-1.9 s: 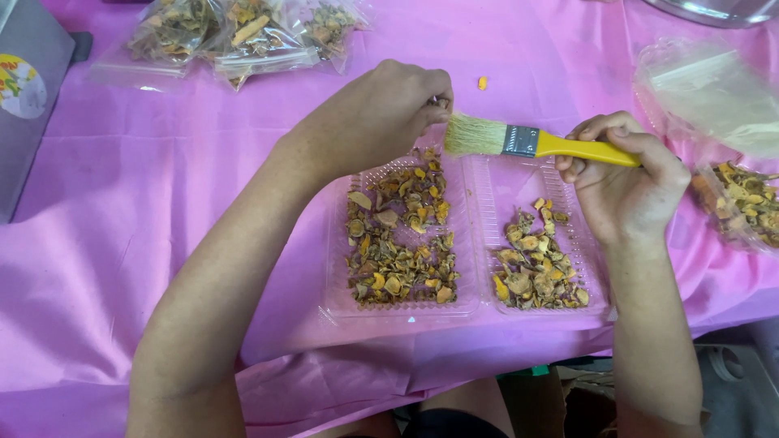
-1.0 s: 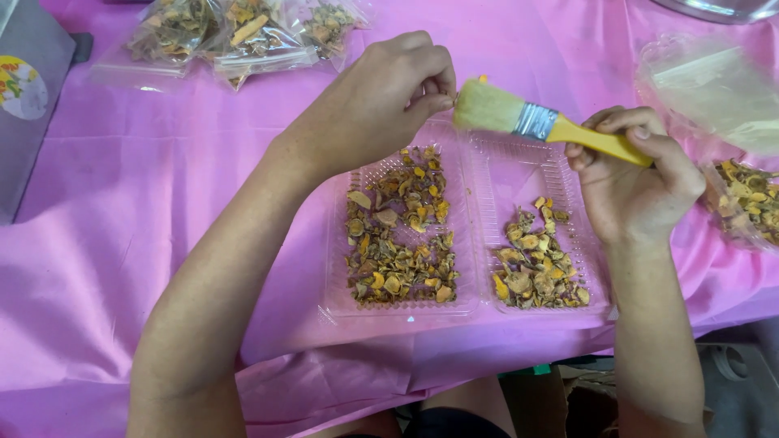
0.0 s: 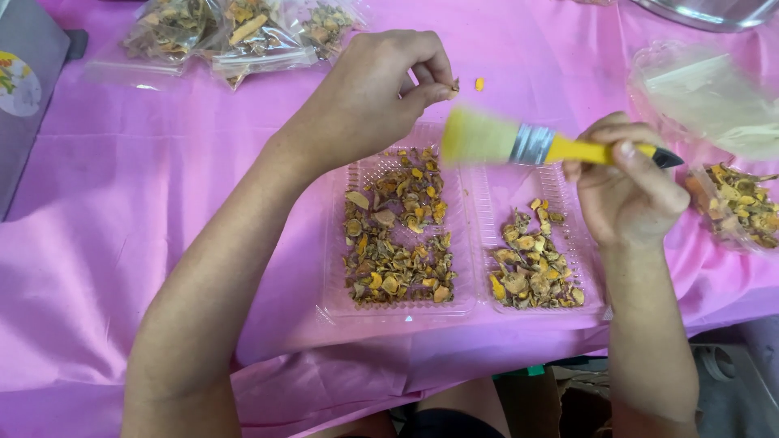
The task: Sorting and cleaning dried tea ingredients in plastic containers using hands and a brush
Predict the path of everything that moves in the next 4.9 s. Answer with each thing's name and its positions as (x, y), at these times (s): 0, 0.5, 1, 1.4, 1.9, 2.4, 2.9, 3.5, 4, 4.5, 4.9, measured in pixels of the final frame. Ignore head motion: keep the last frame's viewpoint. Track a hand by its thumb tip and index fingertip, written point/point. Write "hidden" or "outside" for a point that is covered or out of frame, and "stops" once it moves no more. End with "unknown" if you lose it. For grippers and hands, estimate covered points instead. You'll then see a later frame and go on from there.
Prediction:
yellow-handled paintbrush: (560, 147) (567, 128) (555, 151) (577, 113) (579, 153) (593, 123) (589, 128) (585, 131) (580, 141) (582, 153) (584, 143)
tiny dried tea piece: (455, 86) (453, 87) (456, 91) (460, 128) (475, 123) (487, 239) stops
round brown dried slice: (383, 218) (383, 218) (383, 218) (383, 218) (383, 218) hidden hidden hidden hidden (465, 112) (466, 104)
left hand: (449, 88)/(446, 95) (447, 90)/(442, 100) (451, 94)/(445, 97) (459, 127)/(462, 123) (460, 124)/(458, 122) (476, 184)/(493, 196) (384, 287)/(403, 148) (355, 234)/(397, 180) (374, 169)/(378, 179) (448, 118)/(436, 127) (448, 104)/(440, 123)
right hand: (615, 156)/(605, 143) (619, 135)/(604, 128) (633, 113)/(588, 139) (669, 106)/(614, 115) (672, 110)/(616, 142) (685, 118)/(630, 132) (684, 116)/(626, 133) (682, 115)/(620, 134) (680, 110)/(620, 140) (689, 116)/(632, 150) (696, 119)/(626, 139)

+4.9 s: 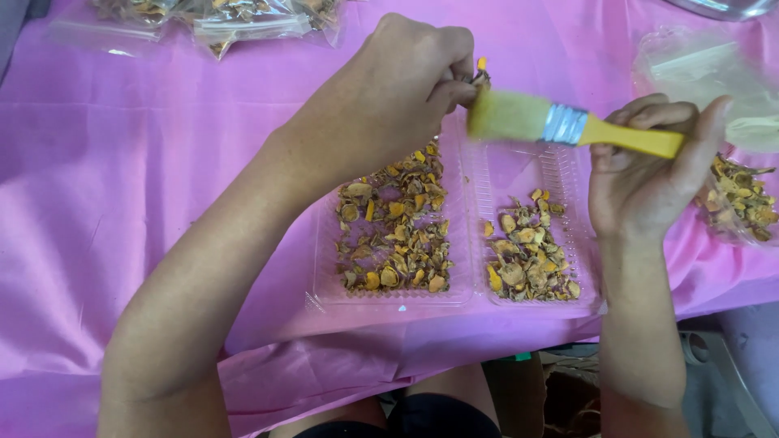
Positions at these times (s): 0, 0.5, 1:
yellow-handled paintbrush: (595, 130) (617, 106) (603, 140)
round brown dried slice: (478, 83) (481, 97) (498, 92)
left hand: (455, 83)/(446, 103) (453, 97)/(458, 114) (470, 96)/(465, 107)
right hand: (717, 109)/(640, 128) (729, 105)/(660, 109) (714, 104)/(646, 131)

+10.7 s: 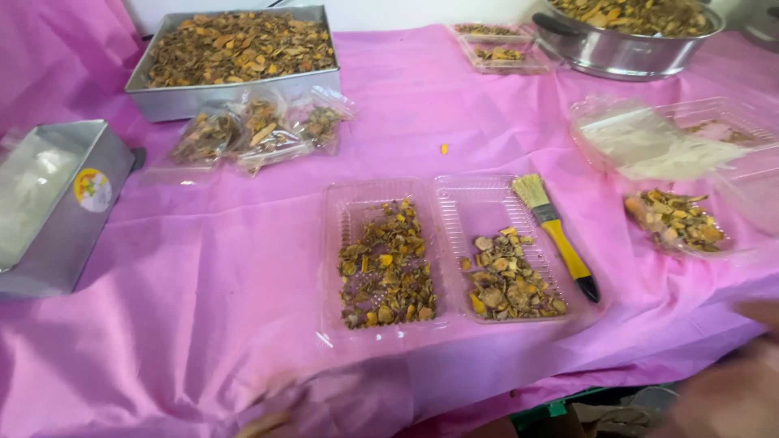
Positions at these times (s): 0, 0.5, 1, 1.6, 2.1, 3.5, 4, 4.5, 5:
right hand: (743, 325)/(738, 304) (604, 286)/(610, 262) (583, 297)/(594, 273) (581, 298)/(588, 279) (582, 295)/(593, 282) (584, 296)/(593, 283) (583, 296)/(597, 283) (641, 87)/(644, 89) (518, 82)/(516, 50)

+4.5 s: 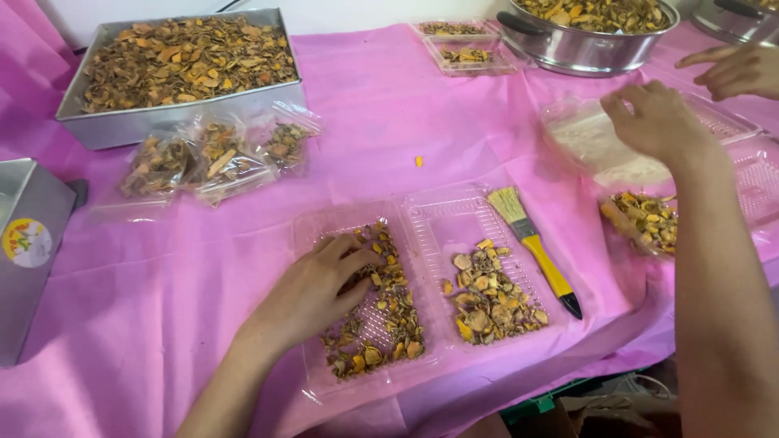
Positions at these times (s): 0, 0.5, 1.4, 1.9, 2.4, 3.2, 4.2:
small clear clamshell with dried slices in both halves: (463, 46) (463, 46) (467, 70) (456, 62) (459, 57) (459, 57) (463, 65)
stack of empty zip bags: (609, 148) (609, 148) (609, 148) (609, 148) (609, 148) (598, 159) (584, 186)
small clear tub of dried slices: (643, 224) (643, 224) (643, 224) (643, 224) (643, 224) (642, 223) (592, 177)
right hand: (608, 97)/(610, 97) (485, 87)/(481, 55) (509, 65)/(515, 64) (514, 62)/(519, 58) (603, 79)/(605, 77) (643, 160)/(635, 162) (528, 102)/(523, 109)

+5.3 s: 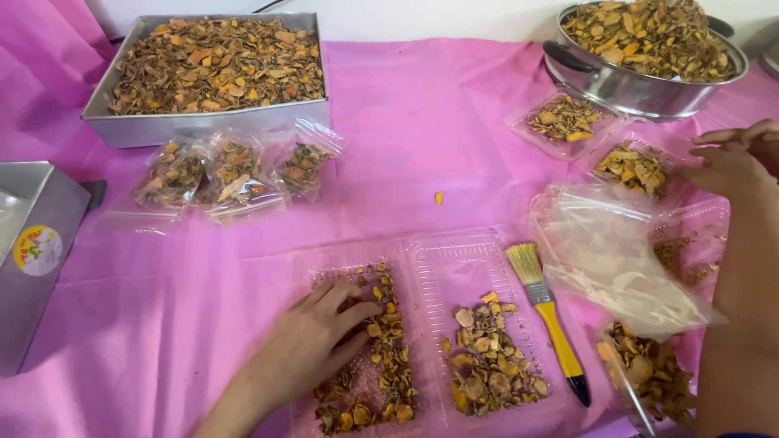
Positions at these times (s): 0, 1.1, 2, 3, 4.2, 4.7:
small clear clamshell with dried slices in both halves: (602, 144) (626, 152) (750, 149) outside hidden hidden
clear clamshell with crumbs: (696, 262) (713, 283) stops
right hand: (677, 165)/(688, 151) (737, 252)/(709, 157) (701, 216)/(729, 211) (673, 406)/(715, 404) (591, 212)/(594, 177) unknown

